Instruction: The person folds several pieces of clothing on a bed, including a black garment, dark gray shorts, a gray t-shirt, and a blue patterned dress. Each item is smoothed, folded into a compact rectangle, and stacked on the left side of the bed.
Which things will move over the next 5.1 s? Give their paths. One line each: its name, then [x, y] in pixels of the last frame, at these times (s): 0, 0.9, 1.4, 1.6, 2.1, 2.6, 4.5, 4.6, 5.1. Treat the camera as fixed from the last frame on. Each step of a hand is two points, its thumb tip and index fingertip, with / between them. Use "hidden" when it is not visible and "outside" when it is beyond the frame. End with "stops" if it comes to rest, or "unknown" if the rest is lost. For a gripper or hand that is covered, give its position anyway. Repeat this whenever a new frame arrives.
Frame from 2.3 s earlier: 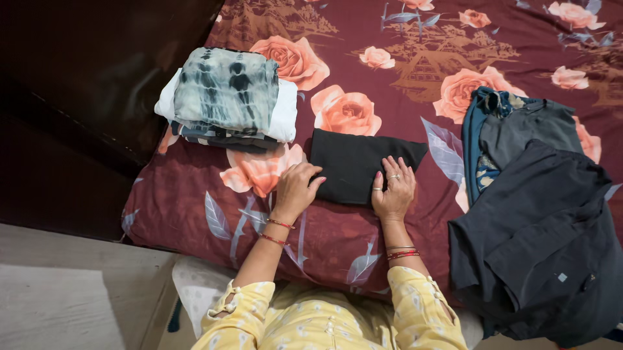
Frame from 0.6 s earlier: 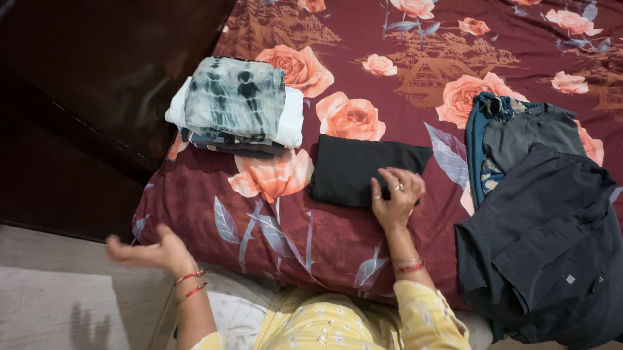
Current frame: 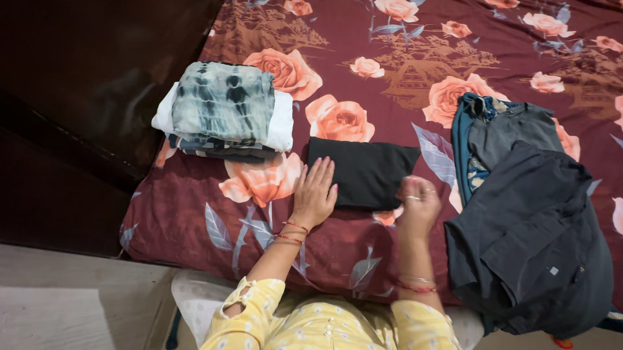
folded black garment: [361, 174] [363, 177] [350, 164] [294, 99] [224, 106] [222, 97] stops
dark gray shorts: [531, 238] [531, 238] [531, 238] [531, 238] [531, 238] [531, 238] [380, 198] [369, 198] [363, 195]
left hand: [339, 186]/[332, 160] [335, 176]/[305, 175] [318, 158]/[308, 141] [256, 95]/[244, 80] [192, 104]/[157, 100] [238, 98]/[216, 76] [331, 167]/[331, 164] [333, 171]/[327, 165] [326, 174]/[318, 170]
right hand: [410, 184]/[408, 183] [387, 174]/[405, 180] [387, 171]/[381, 163] [342, 113]/[340, 103] [261, 118]/[273, 112] [241, 113]/[250, 92] [335, 218]/[330, 210] [321, 231]/[315, 221] [397, 169]/[418, 161]

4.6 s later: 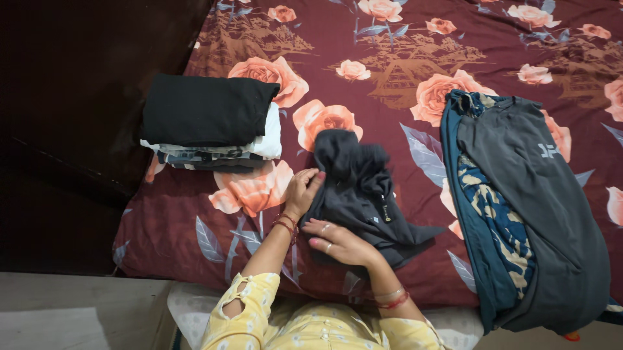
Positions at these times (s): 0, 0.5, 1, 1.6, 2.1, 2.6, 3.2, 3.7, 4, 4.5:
left hand: [324, 176]/[318, 171] [318, 180]/[309, 176] [339, 168]/[329, 163] [349, 199]/[338, 191] [342, 196]/[338, 191] [343, 196]/[338, 191] [344, 194]/[336, 193] [342, 193]/[334, 193] [335, 188]/[329, 184] [385, 196]/[374, 190]
right hand: [315, 238]/[309, 228] [388, 172]/[408, 162] [363, 184]/[358, 171] [374, 181]/[379, 167] [353, 196]/[356, 188] [349, 196]/[353, 191] [353, 175]/[356, 173] [360, 152]/[364, 151] [377, 166]/[393, 160] [380, 204]/[392, 187]

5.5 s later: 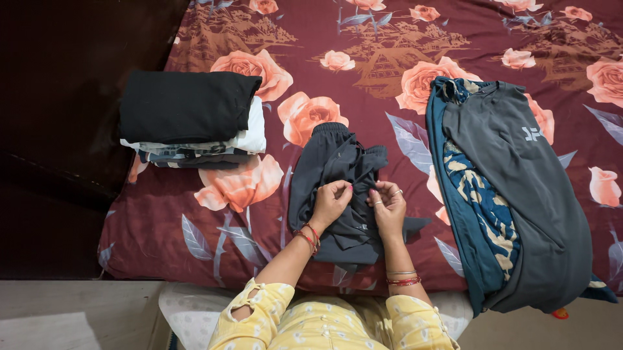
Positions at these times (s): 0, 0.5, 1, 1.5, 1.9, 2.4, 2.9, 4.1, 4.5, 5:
left hand: [351, 186]/[353, 189] [357, 189]/[358, 184] [350, 187]/[351, 186] [347, 183]/[350, 183] [370, 216]/[355, 209] [349, 212]/[348, 208] [352, 215]/[345, 216] [355, 224]/[344, 230] [359, 235]/[347, 242] [348, 202]/[342, 200]
right hand: [371, 190]/[376, 184] [374, 190]/[384, 178] [357, 206]/[373, 191] [362, 210]/[363, 203] [370, 203]/[371, 201] [362, 209]/[361, 202] [362, 212]/[364, 207] [362, 222]/[366, 216] [380, 213]/[384, 211] [391, 180]/[403, 172]

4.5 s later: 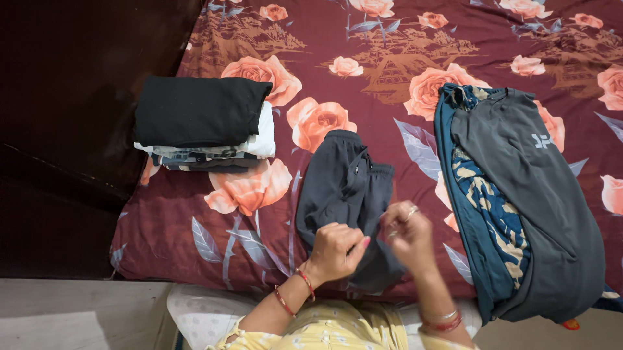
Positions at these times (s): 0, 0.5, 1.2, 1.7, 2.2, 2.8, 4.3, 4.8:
dark gray shorts: [349, 204] [357, 212] [369, 209] [380, 236] [441, 61] [379, 174] [365, 163] [393, 238]
left hand: [367, 240]/[354, 247] [356, 206]/[350, 205] [285, 151]/[296, 147] [293, 177]/[299, 172] [285, 45]/[270, 1] [315, 233]/[317, 210] [363, 209]/[362, 160] [344, 224]/[426, 218]
right hand: [387, 218]/[392, 217] [398, 185]/[411, 177] [445, 192]/[443, 180] [480, 219]/[473, 200] [603, 73]/[612, 48] [464, 251]/[458, 236] [348, 245]/[348, 224] [393, 205]/[403, 171]

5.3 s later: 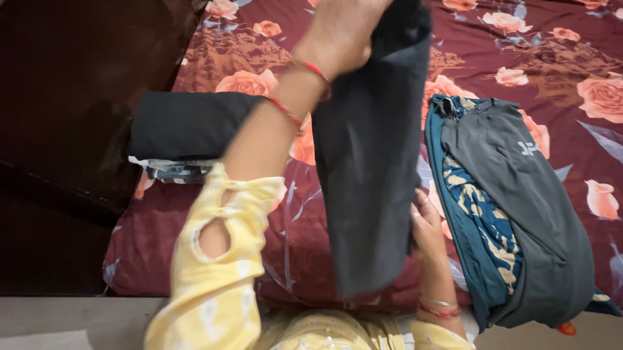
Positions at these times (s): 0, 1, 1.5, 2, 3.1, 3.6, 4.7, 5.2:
dark gray shorts: [372, 151] [359, 163] [359, 163] [370, 167] [371, 174] stops
left hand: [364, 30]/[383, 0] [318, 169]/[318, 178] [330, 178]/[327, 195] [339, 190]/[327, 202] [339, 202]/[336, 216] [341, 206]/[335, 219] [339, 206]/[339, 214] [340, 208]/[340, 216]
right hand: [409, 204]/[406, 190] [411, 198]/[406, 191] [391, 194]/[406, 175] [437, 181]/[438, 176] [413, 213]/[421, 208] [412, 200]/[420, 184] [427, 211]/[434, 208] [422, 199]/[430, 200]

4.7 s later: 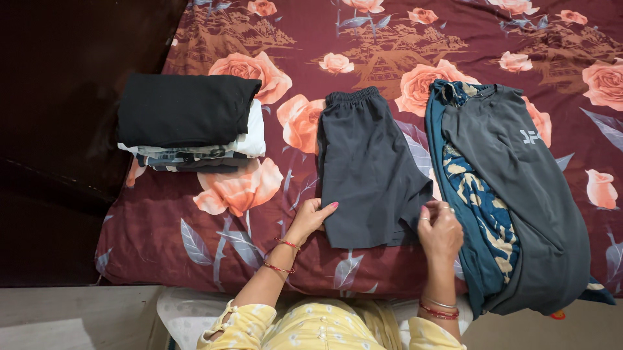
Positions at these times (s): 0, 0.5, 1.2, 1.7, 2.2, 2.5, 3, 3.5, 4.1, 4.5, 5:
dark gray shorts: [368, 170] [372, 171] [367, 170] [365, 175] [364, 172] [363, 171] [367, 172] [351, 171] stops
left hand: [335, 204]/[335, 211] [336, 205]/[335, 213] [319, 184]/[313, 188] [326, 125]/[329, 113] [360, 143]/[348, 112] [377, 179]/[362, 140] [362, 247]/[351, 201] [360, 252]/[352, 209] [358, 246]/[346, 206] stops
right hand: [424, 209]/[431, 206] [420, 197]/[427, 199] [370, 195]/[388, 170] [372, 198]/[393, 177] [372, 195]/[390, 175] [374, 195]/[393, 175] [410, 193]/[442, 188] [374, 194]/[372, 183] [391, 200]/[391, 186] [355, 206]/[361, 183] [382, 233]/[386, 223]

